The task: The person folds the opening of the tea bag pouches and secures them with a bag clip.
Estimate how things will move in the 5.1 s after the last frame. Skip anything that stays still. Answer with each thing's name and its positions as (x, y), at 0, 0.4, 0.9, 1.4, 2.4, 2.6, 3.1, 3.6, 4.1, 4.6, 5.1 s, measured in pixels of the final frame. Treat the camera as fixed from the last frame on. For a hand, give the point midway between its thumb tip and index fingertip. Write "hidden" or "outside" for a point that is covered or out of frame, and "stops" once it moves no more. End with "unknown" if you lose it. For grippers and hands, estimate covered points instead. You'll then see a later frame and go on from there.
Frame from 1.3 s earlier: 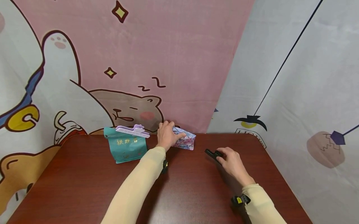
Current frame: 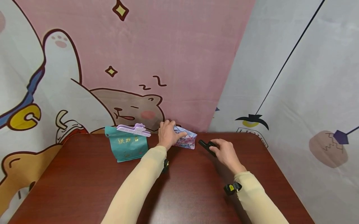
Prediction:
black bag clip: (208, 147) (207, 145) (207, 142) (206, 139) (202, 137) (202, 136) (200, 135) (197, 134) (194, 133) (190, 132) (188, 131)
right hand: (215, 145) (214, 143) (214, 140) (214, 137) (211, 134) (209, 133) (206, 133) (204, 132) (200, 130) (197, 129) (195, 128)

